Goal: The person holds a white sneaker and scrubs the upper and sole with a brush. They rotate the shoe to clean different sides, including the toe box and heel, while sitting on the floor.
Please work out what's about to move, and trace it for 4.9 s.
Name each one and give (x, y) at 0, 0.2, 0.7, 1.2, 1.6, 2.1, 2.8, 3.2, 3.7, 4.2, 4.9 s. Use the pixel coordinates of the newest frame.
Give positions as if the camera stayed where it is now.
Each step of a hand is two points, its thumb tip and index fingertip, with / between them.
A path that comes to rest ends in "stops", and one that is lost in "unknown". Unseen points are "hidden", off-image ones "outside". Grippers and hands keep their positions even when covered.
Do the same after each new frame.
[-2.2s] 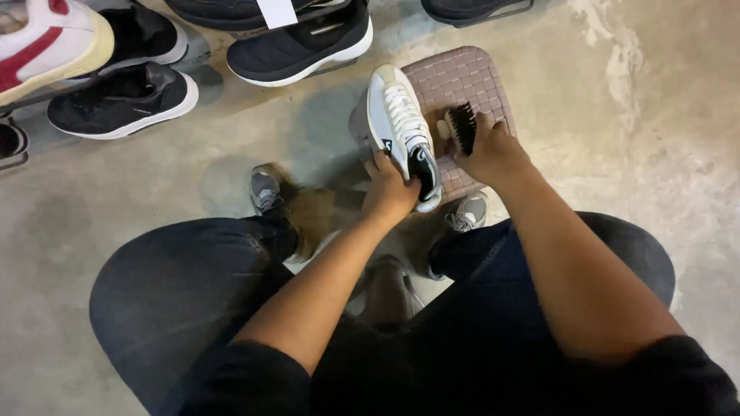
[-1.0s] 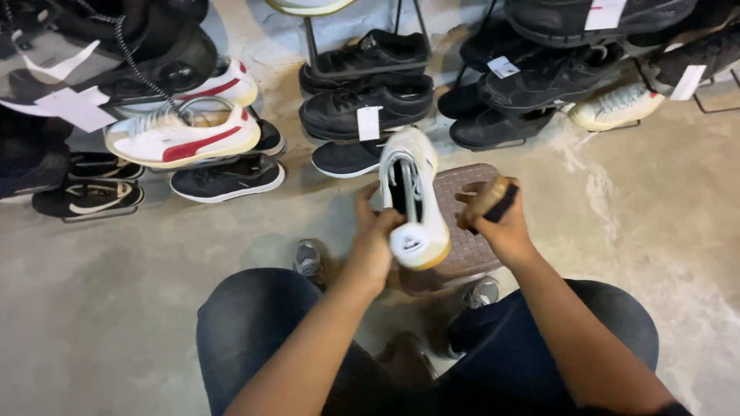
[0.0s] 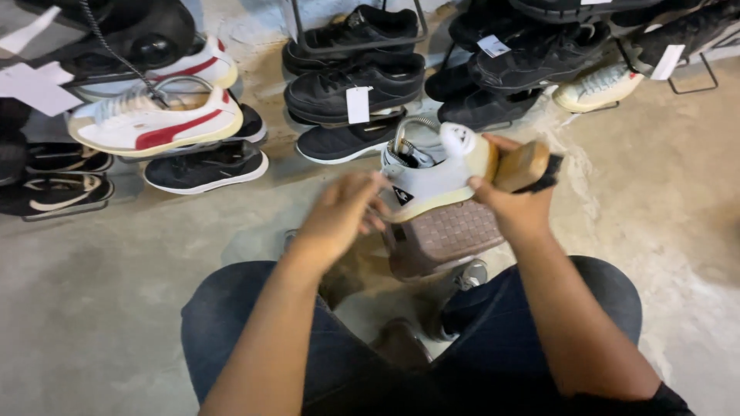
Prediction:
white sneaker with black triangle logo: (434, 176) (442, 195) (429, 190) (386, 153) (376, 161) (367, 155) (371, 152) (372, 148) (374, 149) (385, 152) (394, 154)
wooden brush with black bristles: (527, 169) (548, 147) (509, 148) (455, 153) (426, 183) (407, 223) (421, 214) (434, 191) (421, 218) (418, 212) (427, 200)
left hand: (376, 173)/(385, 183) (408, 199)/(392, 179) (401, 168)/(417, 186) (381, 141)/(385, 151) (374, 145)/(383, 150) (375, 134)/(363, 145) (367, 124)/(374, 139) (367, 115)/(373, 141) (368, 131)/(373, 146) (388, 149)/(380, 142) (391, 157)/(388, 144)
right hand: (467, 182)/(492, 138) (506, 149)/(504, 118) (496, 128)/(470, 135) (458, 166)/(463, 128) (425, 209)/(442, 166) (411, 233)/(406, 225) (428, 212)/(424, 203) (432, 204)/(430, 196) (416, 219)/(415, 207) (414, 223)/(415, 204) (425, 214)/(423, 204)

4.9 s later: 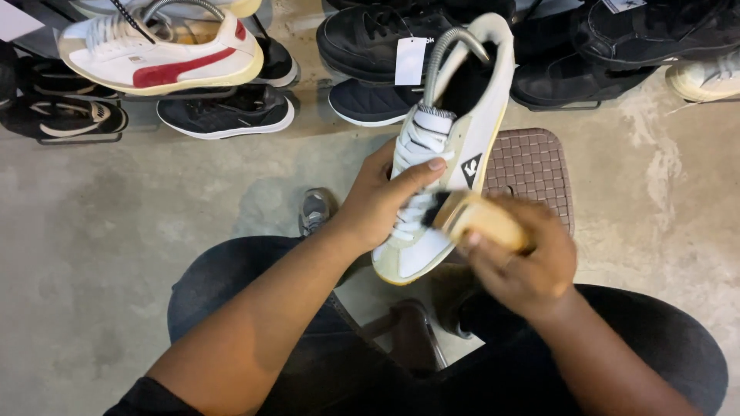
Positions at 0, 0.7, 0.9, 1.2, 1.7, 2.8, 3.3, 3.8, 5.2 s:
white sneaker with black triangle logo: (446, 153) (444, 139) (432, 139) (437, 139) (440, 145) (452, 159) (463, 172) (467, 172) (461, 167)
wooden brush with black bristles: (479, 223) (460, 240) (445, 259) (483, 217) (475, 249) (466, 248) (460, 245) (511, 213) (508, 214)
left hand: (442, 161)/(439, 133) (435, 156)/(434, 131) (406, 153)/(411, 164) (420, 133)/(411, 155) (415, 145)/(419, 149) (446, 156)/(444, 155) (458, 172)/(456, 170) (453, 174)/(458, 178) (432, 167)/(437, 174)
right hand: (472, 241)/(473, 229) (447, 285)/(448, 253) (445, 282)/(444, 264) (471, 242)/(474, 218) (459, 240)/(463, 215) (447, 275)/(446, 266) (455, 262)/(450, 257) (493, 238)/(494, 218) (494, 232)/(496, 217)

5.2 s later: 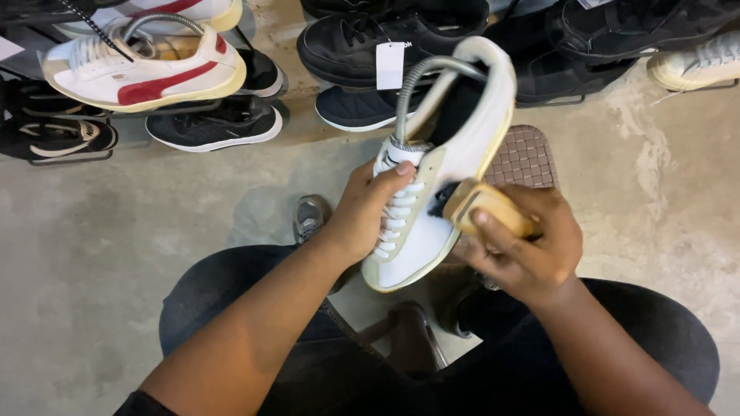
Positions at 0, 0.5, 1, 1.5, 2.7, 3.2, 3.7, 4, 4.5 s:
white sneaker with black triangle logo: (439, 168) (432, 157) (448, 175) (447, 179) stops
wooden brush with black bristles: (486, 211) (489, 225) (468, 245) (495, 216) (485, 242) (498, 228) (517, 204) (518, 204) (489, 231)
left hand: (410, 169)/(418, 176) (385, 152)/(374, 190) (411, 160)/(405, 181) (417, 171)/(423, 184) (410, 185)/(424, 191) (402, 182)/(410, 186) (404, 176)/(405, 190) (422, 186)/(422, 194) (416, 176)/(419, 193)
right hand: (474, 230)/(473, 215) (477, 249)/(474, 236) (462, 262)/(456, 263) (477, 240)/(482, 224) (474, 271)/(468, 261) (485, 248)/(483, 234) (499, 231)/(510, 212) (497, 228)/(507, 210) (498, 229)/(509, 205)

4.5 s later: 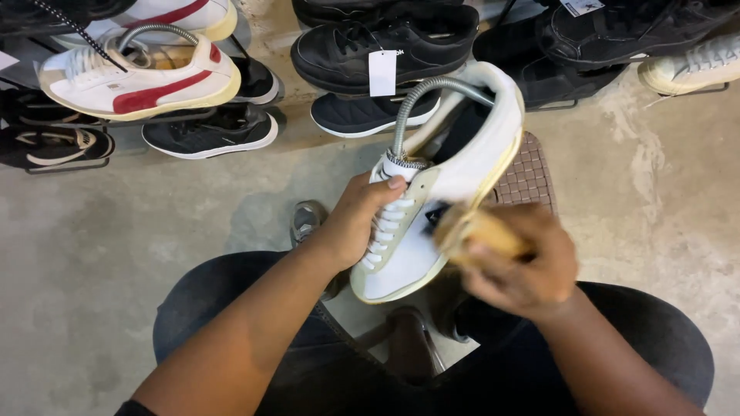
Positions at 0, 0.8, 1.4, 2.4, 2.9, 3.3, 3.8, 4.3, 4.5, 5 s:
white sneaker with black triangle logo: (438, 185) (404, 161) (380, 151) (422, 168) (436, 187) (434, 183) (413, 177) stops
wooden brush with black bristles: (479, 235) (437, 290) (434, 276) (477, 242) (500, 212) (488, 216) (463, 227) (497, 199) (463, 241) (457, 240)
left hand: (406, 180)/(410, 198) (364, 141)/(353, 188) (347, 105)/(360, 152) (380, 151)/(367, 178) (392, 164)/(410, 186) (424, 202)/(410, 179) (421, 178)/(395, 146) (414, 186)/(391, 148) (413, 186)/(393, 150) (410, 190)/(392, 150)
right hand: (488, 233)/(497, 209) (433, 312)/(432, 293) (436, 299)/(428, 292) (459, 261)/(458, 253) (502, 235)/(539, 189) (493, 233)/(520, 185) (451, 246)/(453, 229) (485, 216)/(486, 205) (449, 256)/(447, 256) (450, 257)/(456, 251)

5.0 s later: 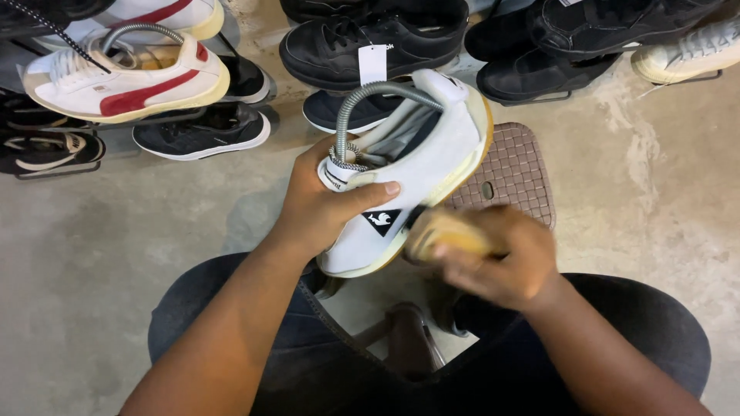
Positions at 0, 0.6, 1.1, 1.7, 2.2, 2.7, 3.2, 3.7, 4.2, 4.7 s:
white sneaker with black triangle logo: (405, 179) (408, 180) (411, 183) (419, 193) (418, 192) (416, 198) (415, 195) (412, 197) (412, 206) (412, 203)
wooden brush with black bristles: (451, 236) (522, 186) (484, 225) (484, 211) (501, 189) (473, 215) (448, 234) (510, 196) (527, 195) (481, 216)
left hand: (402, 187)/(383, 146) (405, 190)/(386, 147) (408, 192)/(390, 152) (414, 182)/(398, 161) (408, 166)/(392, 154) (390, 164)/(391, 169) (383, 168)/(389, 168) (374, 167)/(379, 162) (384, 175)/(393, 176) (382, 172)/(392, 170)
right hand: (445, 253)/(451, 247) (509, 206)/(516, 195) (477, 243)/(476, 234) (464, 241)/(462, 235) (484, 211)/(490, 193) (462, 237)/(462, 217) (442, 251)/(434, 252) (498, 218)/(503, 203) (504, 226)/(518, 200) (466, 237)/(467, 226)

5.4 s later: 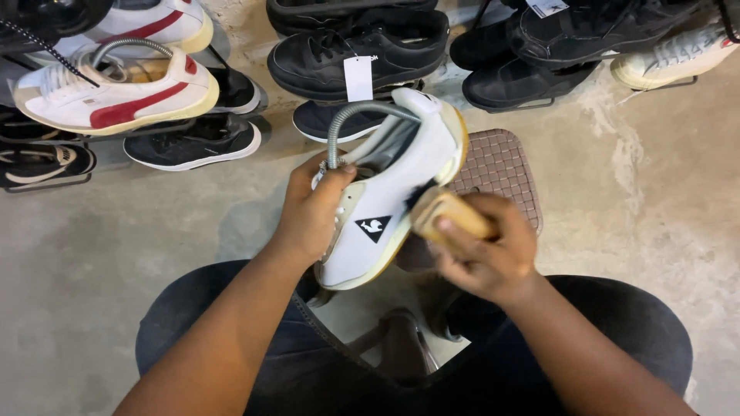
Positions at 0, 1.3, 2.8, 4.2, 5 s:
white sneaker with black triangle logo: (390, 194) (385, 197) (401, 208) (417, 197) (377, 199)
wooden brush with black bristles: (449, 216) (497, 180) (445, 208) (486, 179) (419, 233)
left hand: (355, 174)/(363, 178) (356, 173)/(365, 179) (392, 176)/(388, 173) (382, 180)/(393, 179) (347, 164)/(368, 172)
right hand: (438, 242)/(441, 225) (480, 198)/(489, 172) (435, 228)/(435, 200) (428, 215)/(504, 143) (424, 248)/(415, 233)

